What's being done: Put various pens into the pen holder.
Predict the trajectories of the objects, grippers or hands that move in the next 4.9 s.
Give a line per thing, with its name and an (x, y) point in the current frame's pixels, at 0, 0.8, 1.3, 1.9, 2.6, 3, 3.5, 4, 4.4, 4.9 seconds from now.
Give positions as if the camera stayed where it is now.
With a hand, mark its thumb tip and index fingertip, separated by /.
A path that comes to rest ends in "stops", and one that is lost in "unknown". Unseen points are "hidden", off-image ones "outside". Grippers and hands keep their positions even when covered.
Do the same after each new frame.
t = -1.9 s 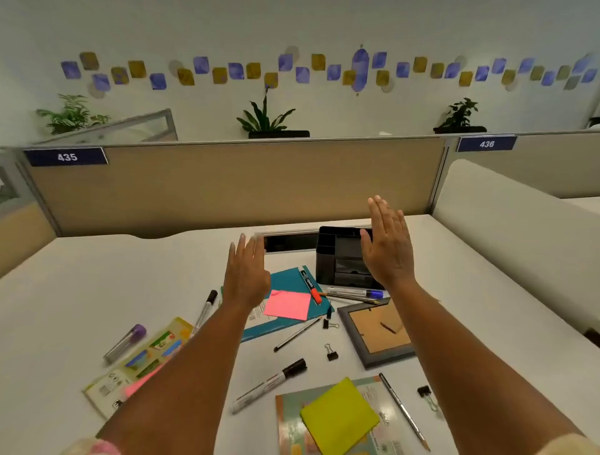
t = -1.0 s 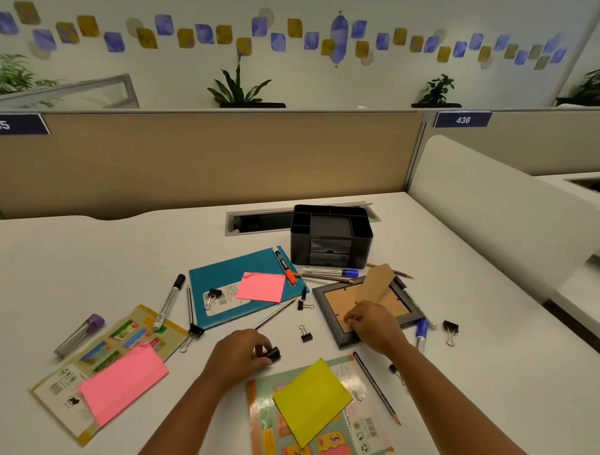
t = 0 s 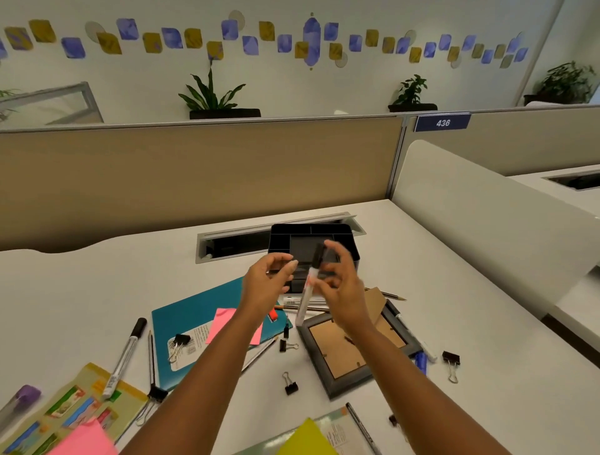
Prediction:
white marker with black cap: (309, 284) (351, 252) (358, 249) stops
marker with orange cap: (272, 311) (264, 304) (294, 248) (358, 243) (346, 258) stops
white marker with blue cap: (316, 300) (316, 300) (316, 300) (316, 300) (316, 300) (312, 301) (331, 253) (350, 238) (346, 249) (349, 250)
left hand: (292, 262)/(291, 256) (272, 297)/(274, 294) (304, 250)/(298, 240) (284, 273)/(283, 246) (277, 279)/(283, 247) (277, 280)/(283, 246) (276, 283)/(282, 248) stops
right hand: (312, 276)/(326, 241) (351, 252)/(363, 233) (323, 244)/(333, 222) (360, 233)/(374, 221) (331, 279)/(328, 274) (330, 305)/(326, 295) (340, 250)/(346, 238) (353, 235)/(359, 217) (352, 250)/(349, 237) (412, 254)/(410, 247)

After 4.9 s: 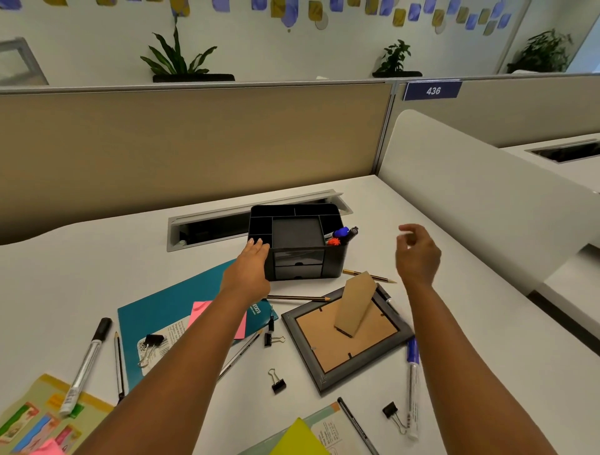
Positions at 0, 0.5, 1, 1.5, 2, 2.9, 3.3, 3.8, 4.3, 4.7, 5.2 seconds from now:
marker with orange cap: (334, 243) (334, 243) (334, 243) (334, 243) (334, 243) (322, 218) (321, 217) (327, 239) stops
white marker with black cap: (385, 295) (387, 292) (392, 210) (339, 220) (340, 223) (332, 215) stops
white marker with black cap: (85, 366) (85, 366) (85, 366) (85, 366) (85, 366) (85, 366) (85, 366) (85, 366) (88, 348) (107, 326) (242, 271)
left hand: (260, 276)/(265, 234) (260, 276)/(264, 234) (259, 273)/(263, 233) (258, 275)/(264, 233) (258, 276)/(264, 233) (257, 274)/(265, 232) (257, 275)/(264, 233) (252, 284)/(252, 242) (89, 356)/(77, 345) (107, 320)/(104, 312) (239, 277)/(233, 263)
right hand: (403, 236)/(402, 228) (380, 296)/(386, 283) (406, 196)/(421, 177) (352, 218)/(354, 208) (352, 224)/(339, 207) (329, 211)/(327, 195) (338, 216)/(344, 189) (333, 230)/(332, 220) (319, 248)/(310, 239) (295, 258)/(289, 243) (234, 275)/(232, 251)

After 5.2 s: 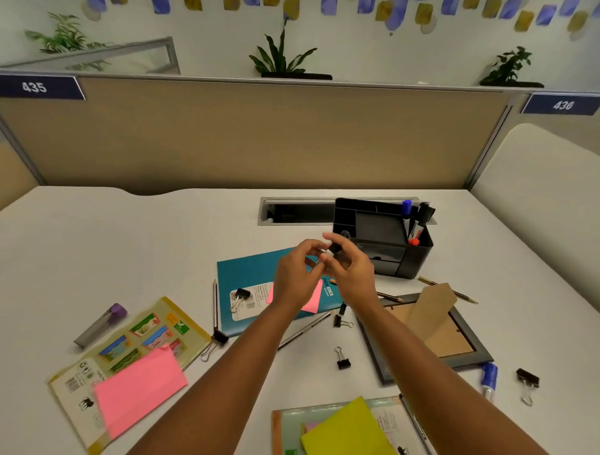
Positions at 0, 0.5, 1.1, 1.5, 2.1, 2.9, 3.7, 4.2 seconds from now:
white marker with black cap: (332, 251) (453, 215) (431, 236) stops
black and gold pencil: (384, 296) (384, 296) (384, 296) (384, 296) (370, 284) (367, 297) (382, 254) (344, 235)
left hand: (326, 256)/(322, 243) (333, 263)/(344, 226) (328, 263)/(344, 227) (334, 260)/(349, 236) (332, 260)/(336, 226) (329, 250)/(337, 230) (375, 260)/(375, 252) (348, 235)/(340, 227)
right hand: (323, 253)/(325, 232) (457, 211)/(488, 188) (430, 242)/(434, 218) (448, 266)/(445, 259) (406, 286)/(399, 283) (367, 294)/(388, 298) (453, 250)/(448, 257) (469, 307)/(462, 301)

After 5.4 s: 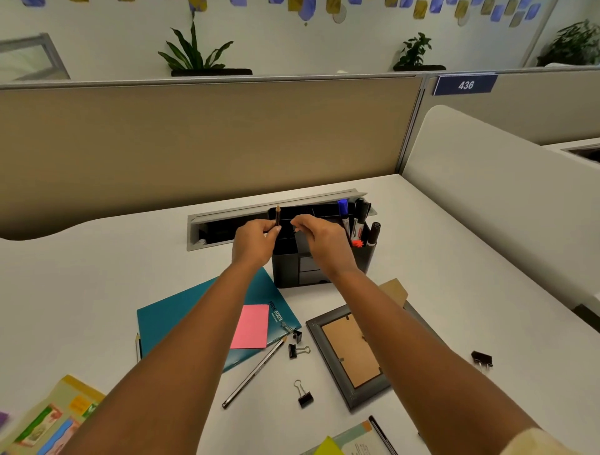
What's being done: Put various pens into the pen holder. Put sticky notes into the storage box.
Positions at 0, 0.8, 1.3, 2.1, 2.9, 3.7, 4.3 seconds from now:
black and gold pencil: (277, 223) (292, 231) stops
white marker with blue cap: (452, 419) (452, 419) (453, 407) (404, 227) (369, 237) stops
silver striped pencil: (254, 372) (276, 370) (277, 368) (262, 316) (278, 211) (296, 229) (296, 229)
silver striped pencil: (383, 436) (383, 436) (383, 436) (383, 436) (383, 436) (383, 436) (400, 451)
left hand: (277, 225)/(276, 221) (281, 340)/(270, 337) (259, 350)/(263, 343) (262, 293)/(261, 288) (273, 203)/(271, 197) (307, 286)/(304, 278) (408, 449)/(412, 438)
right hand: (301, 225)/(294, 215) (437, 354)/(442, 353) (440, 379)/(462, 361) (408, 220)/(430, 193) (377, 240)/(380, 220) (418, 313)/(415, 309) (465, 371)/(466, 357)

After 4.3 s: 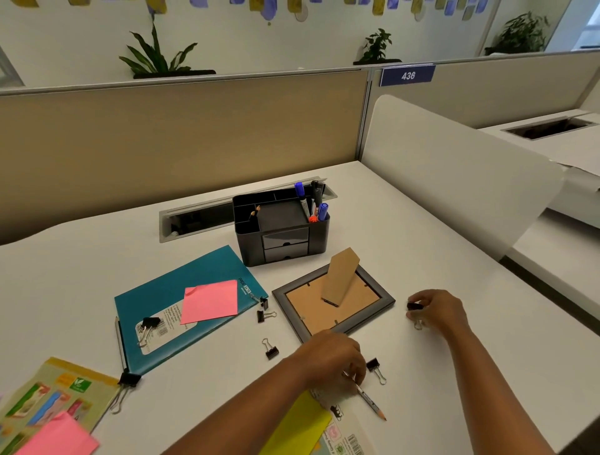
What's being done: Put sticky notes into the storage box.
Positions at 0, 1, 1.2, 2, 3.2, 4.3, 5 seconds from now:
silver striped pencil: (361, 392) (278, 267) (274, 238) (251, 216) hidden hidden hidden
silver striped pencil: (121, 344) (121, 344) (121, 344) (115, 365) (242, 209) hidden hidden
black binder clip: (415, 311) (333, 303) stops
large black binder clip: hidden hidden hidden hidden hidden outside (170, 410)
left hand: (358, 379)/(363, 372) (277, 264)/(280, 263) (243, 250)/(242, 246) (109, 334)/(104, 333) (183, 289)/(184, 278) (58, 449)/(38, 407) (98, 407)/(65, 386)
right hand: (408, 317)/(410, 307) (287, 256)/(282, 245) (287, 224)/(284, 219) (253, 210)/(255, 199) (249, 199)/(249, 192) outside (181, 402)/(161, 396)

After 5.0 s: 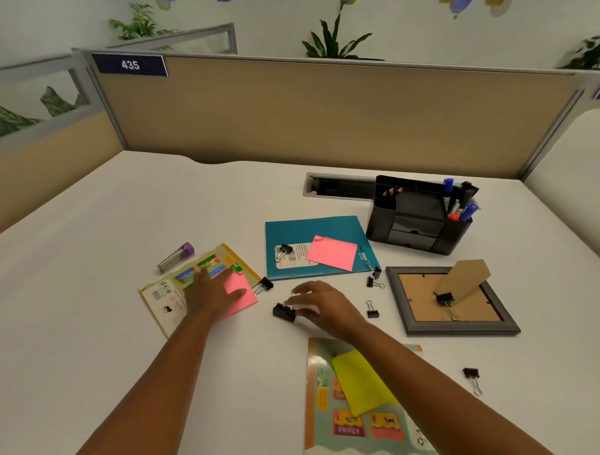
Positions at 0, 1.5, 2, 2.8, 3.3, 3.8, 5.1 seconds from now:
yellow sticky note pad: (361, 383) (421, 193) (396, 177) (389, 175) hidden hidden hidden
small pink sticky note pad: (332, 252) (336, 250) (336, 246) (366, 167) (394, 178) (388, 181) (388, 173)
clear tube with purple cap: (175, 257) (175, 257) (175, 257) (175, 257) (175, 257) (171, 261) (384, 185)
left hand: (243, 286)/(227, 264) (336, 268)/(333, 236) (329, 267)/(322, 269) (336, 183)/(336, 174) (245, 224)/(240, 214) (201, 252)/(186, 246) (304, 242)/(299, 227)
right hand: (298, 309)/(285, 298) (431, 205)/(436, 189) (413, 177)/(403, 165) (381, 153)/(378, 147) (410, 178)/(406, 165) (400, 181)/(400, 178) (390, 188)/(393, 176)

